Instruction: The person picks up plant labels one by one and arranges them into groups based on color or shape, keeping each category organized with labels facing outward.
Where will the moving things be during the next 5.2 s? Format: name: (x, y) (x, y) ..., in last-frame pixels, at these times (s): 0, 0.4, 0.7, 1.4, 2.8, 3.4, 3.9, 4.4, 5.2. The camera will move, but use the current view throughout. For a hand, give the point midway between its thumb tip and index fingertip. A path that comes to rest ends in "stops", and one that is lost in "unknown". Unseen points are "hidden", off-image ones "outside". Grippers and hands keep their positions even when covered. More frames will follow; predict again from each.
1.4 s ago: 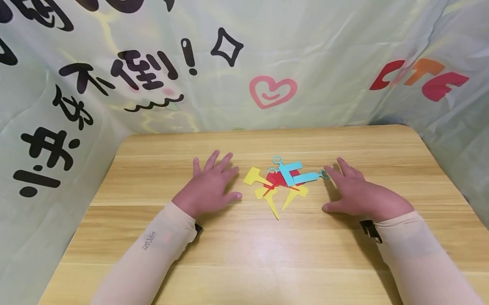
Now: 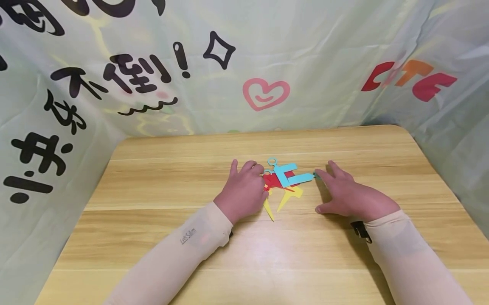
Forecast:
red T-shaped plant label: hidden hidden hidden (253, 170) (195, 190) stops
left hand: (266, 196) (261, 195) (258, 193) (242, 190) (189, 212) (194, 197) stops

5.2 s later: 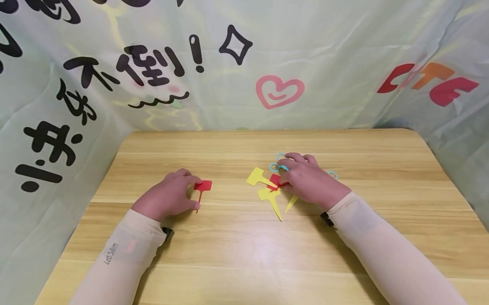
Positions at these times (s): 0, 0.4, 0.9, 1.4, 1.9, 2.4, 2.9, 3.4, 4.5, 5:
red T-shaped plant label: (280, 185) (279, 186) (279, 187) (275, 186) (250, 192) (234, 205) (227, 203) (221, 202) (222, 190) (222, 190)
right hand: (288, 190) (289, 190) (288, 188) (282, 186) (258, 199) (239, 201) (230, 200) (223, 202) (229, 189) (275, 184)

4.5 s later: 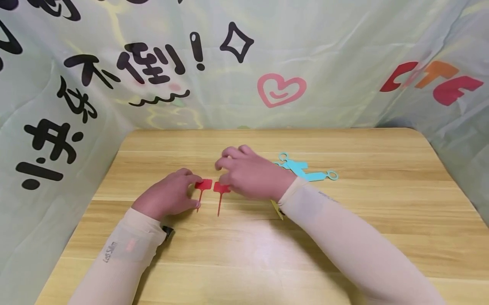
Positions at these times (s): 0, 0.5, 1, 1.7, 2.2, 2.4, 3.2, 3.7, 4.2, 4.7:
red T-shaped plant label: (277, 179) (277, 179) (278, 180) (279, 178) (285, 172) (278, 173) (242, 196) (239, 190) hidden hidden
left hand: (204, 194) (203, 192) (220, 196) stops
right hand: (230, 188) (276, 183) (293, 189) (295, 185) (306, 183) (297, 187) (259, 209) (252, 204) (248, 202) (246, 200)

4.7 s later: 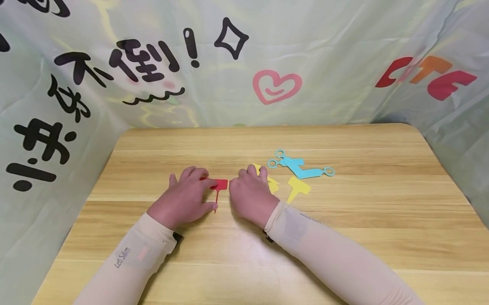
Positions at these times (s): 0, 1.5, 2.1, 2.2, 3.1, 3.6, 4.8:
yellow T-shaped plant label: (257, 170) (258, 180) (254, 227) (253, 232) (251, 234) (256, 241) (256, 241)
yellow T-shaped plant label: (273, 186) (273, 186) (273, 186) (273, 186) (273, 186) (273, 186) (263, 192)
left hand: (220, 196) (242, 211) stops
right hand: (243, 198) (274, 194) (272, 243) (270, 249) (267, 254) (269, 240) (282, 206)

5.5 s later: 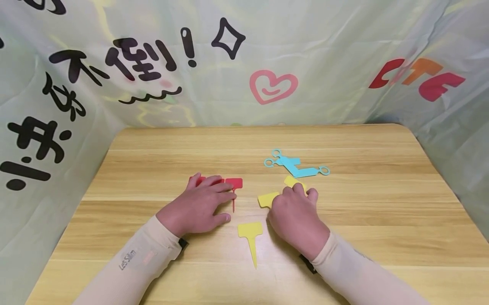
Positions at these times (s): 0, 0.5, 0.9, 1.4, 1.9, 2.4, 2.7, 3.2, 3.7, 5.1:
yellow T-shaped plant label: (268, 201) (276, 217) (276, 225) stops
yellow T-shaped plant label: (293, 182) (293, 182) (293, 182) (293, 182) (293, 182) (293, 182) (293, 182) (294, 186) (297, 188) (315, 225)
left hand: (237, 207) (237, 207) (237, 207) (237, 207) (237, 208) (265, 241) (272, 251) stops
right hand: (288, 219) (296, 237) (294, 246) (292, 247) (294, 238) (310, 199) (307, 197) (313, 197) (317, 190) (328, 223)

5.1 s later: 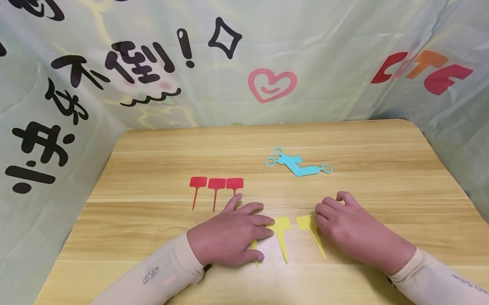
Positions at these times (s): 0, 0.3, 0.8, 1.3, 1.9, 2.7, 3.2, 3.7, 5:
yellow T-shaped plant label: (309, 225) (310, 225) (309, 226) (297, 227) (297, 227) (297, 227) (297, 227) (297, 227) hidden
blue ring-top plant tag: (290, 164) (290, 164) (290, 164) (290, 164) (287, 162) (284, 160) (281, 162) (271, 181) (261, 189)
right hand: (330, 222) (326, 222) (327, 223) (317, 195) (303, 171) (299, 168) (296, 172) (285, 193) (273, 205)

